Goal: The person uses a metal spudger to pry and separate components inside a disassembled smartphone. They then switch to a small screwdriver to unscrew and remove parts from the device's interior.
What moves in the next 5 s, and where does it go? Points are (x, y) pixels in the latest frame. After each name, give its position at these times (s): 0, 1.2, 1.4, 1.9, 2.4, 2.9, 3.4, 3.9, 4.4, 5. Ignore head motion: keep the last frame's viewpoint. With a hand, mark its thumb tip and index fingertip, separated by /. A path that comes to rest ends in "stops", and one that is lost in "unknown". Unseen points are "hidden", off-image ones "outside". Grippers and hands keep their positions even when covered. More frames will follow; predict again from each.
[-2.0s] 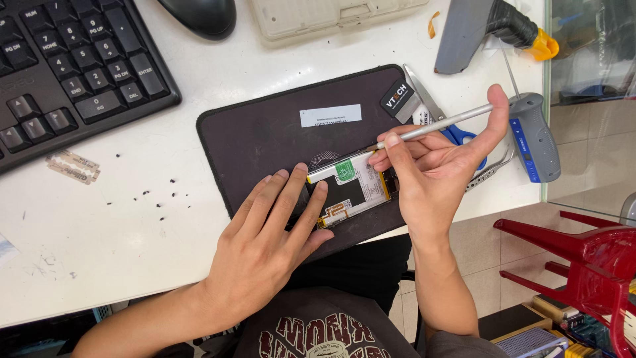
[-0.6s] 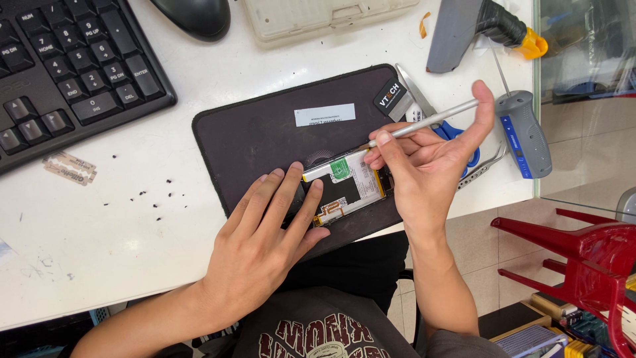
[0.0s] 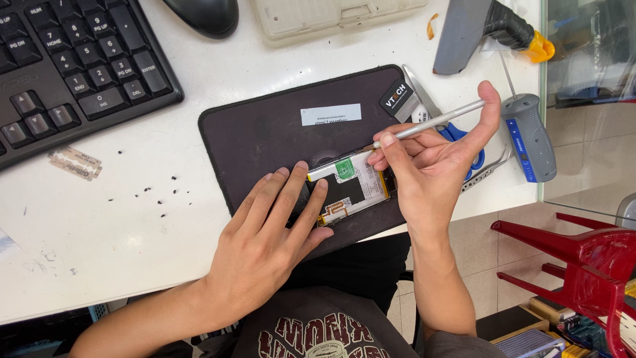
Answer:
silver metal pry tool with blade tip: (421, 127) (427, 128) (422, 126) (430, 125) (453, 135) (457, 135) (421, 140) (428, 128) (423, 121) (416, 119)
left hand: (330, 233)/(321, 184) (330, 232)/(320, 185) (329, 233)/(320, 184) (331, 232)/(319, 181) (361, 153)/(353, 152) (357, 144)/(344, 144) (357, 133)/(345, 136) (361, 275)/(376, 253) (329, 230)/(316, 176) (331, 224)/(316, 172)
right hand: (387, 133)/(478, 93) (392, 132)/(485, 96) (390, 133)/(481, 94) (400, 129)/(486, 92) (426, 138)/(517, 99) (430, 140)/(518, 100) (394, 150)/(481, 90) (391, 137)/(491, 85) (381, 128)/(483, 79) (371, 127)/(479, 75)

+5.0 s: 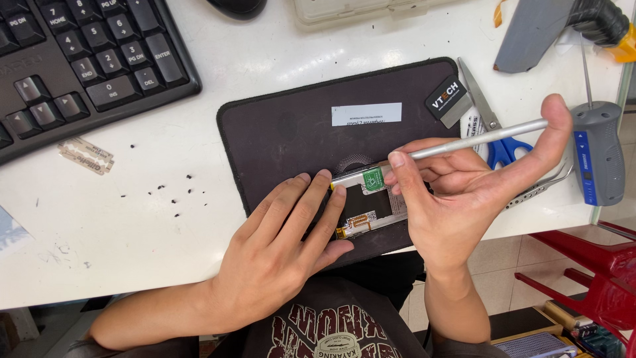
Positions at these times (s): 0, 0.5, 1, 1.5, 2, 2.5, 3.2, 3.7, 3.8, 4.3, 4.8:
right hand: (404, 146)/(551, 102) (410, 148)/(545, 112) (410, 148)/(541, 105) (410, 150)/(536, 104) (411, 149)/(535, 106) (403, 150)/(535, 112) (402, 157)/(522, 115) (404, 149)/(526, 108) (403, 147)/(533, 102) (405, 151)/(529, 104) (402, 151)/(522, 103)

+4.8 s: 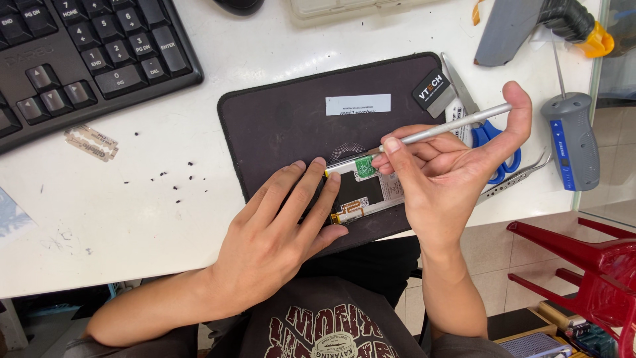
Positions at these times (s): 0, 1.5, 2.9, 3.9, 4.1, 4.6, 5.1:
silver metal pry tool with blade tip: (439, 130) (447, 131) (451, 141) (424, 139) (428, 141) (441, 144) (424, 143)
left hand: (341, 234)/(331, 178) (344, 173)/(343, 146) (398, 322)/(422, 301) (322, 237)/(316, 175) (322, 238)/(316, 176) (322, 233)/(314, 174) (322, 230)/(316, 174)
right hand: (393, 135)/(503, 88) (405, 132)/(515, 89) (408, 147)/(526, 92) (383, 149)/(479, 118) (384, 147)/(485, 120) (395, 148)/(493, 125) (382, 153)/(474, 120)

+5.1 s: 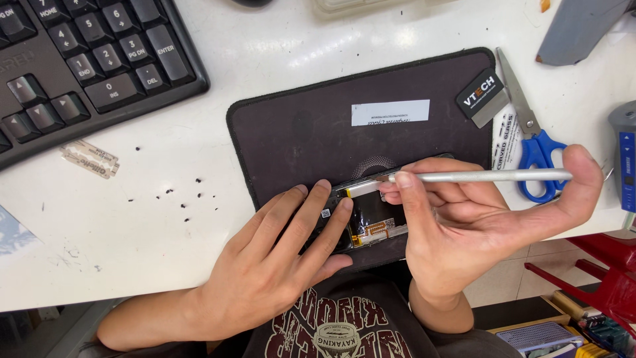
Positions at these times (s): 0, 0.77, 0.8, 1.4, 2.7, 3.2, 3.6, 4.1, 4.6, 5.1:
silver metal pry tool with blade tip: (472, 176) (465, 180) (465, 180) (457, 176) (451, 177) (451, 173) (455, 177) (442, 181) (423, 182) (433, 183)
left hand: (345, 260)/(341, 201) (347, 264)/(343, 204) (347, 265)/(343, 204) (346, 263)/(342, 205) (348, 264)/(344, 205) (345, 268)/(341, 205) (344, 269)/(341, 206) (343, 269)/(340, 207) (345, 266)/(341, 206) (344, 267)/(322, 219)
right hand: (417, 176)/(545, 162) (401, 169)/(459, 156) (398, 170)/(433, 159) (401, 176)/(502, 155) (401, 175)/(513, 159) (404, 176)/(525, 150) (403, 173)/(523, 154) (384, 176)/(499, 156) (373, 184)/(489, 159) (383, 189)/(503, 158)

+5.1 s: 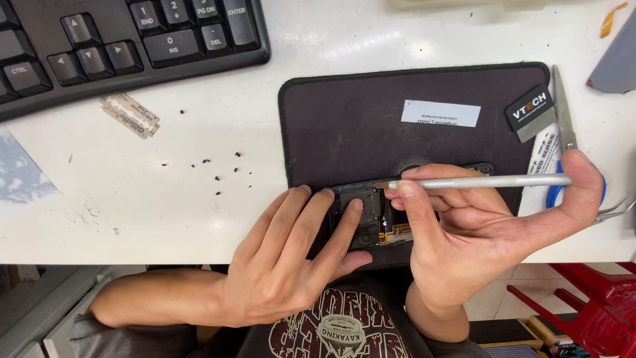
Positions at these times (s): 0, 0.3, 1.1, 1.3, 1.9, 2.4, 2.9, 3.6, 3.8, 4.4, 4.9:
silver metal pry tool with blade tip: (472, 182) (467, 185) (466, 180) (466, 180) (465, 181) (465, 179) (466, 180) (468, 181) (443, 184) (447, 182) (443, 179)
right hand: (417, 182)/(550, 164) (414, 183)/(543, 167) (415, 181)/(539, 158) (413, 181)/(535, 160) (414, 178)/(541, 160) (414, 174)/(543, 158) (412, 176)/(541, 159) (413, 177)/(542, 160) (392, 179)/(505, 165) (396, 178)/(521, 159) (396, 175)/(513, 156)

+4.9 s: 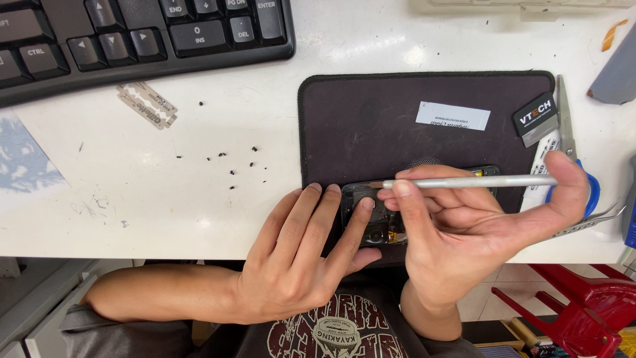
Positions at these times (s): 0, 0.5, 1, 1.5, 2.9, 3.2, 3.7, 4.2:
silver metal pry tool with blade tip: (462, 182) (464, 186) (458, 189) (439, 182) (515, 247) (467, 261) (437, 279) (431, 276)
left hand: (379, 250)/(366, 200) (379, 250)/(366, 199) (377, 249)/(363, 200) (374, 250)/(359, 202) (335, 268)/(338, 244) (336, 273)/(349, 231) (322, 254)/(342, 232) (320, 252)/(338, 213)
right hand: (414, 177)/(535, 163) (412, 180)/(537, 170) (404, 181)/(526, 182) (391, 176)/(509, 166) (474, 240)/(618, 242) (417, 252)/(567, 246) (387, 250)/(487, 278) (380, 249)/(484, 278)

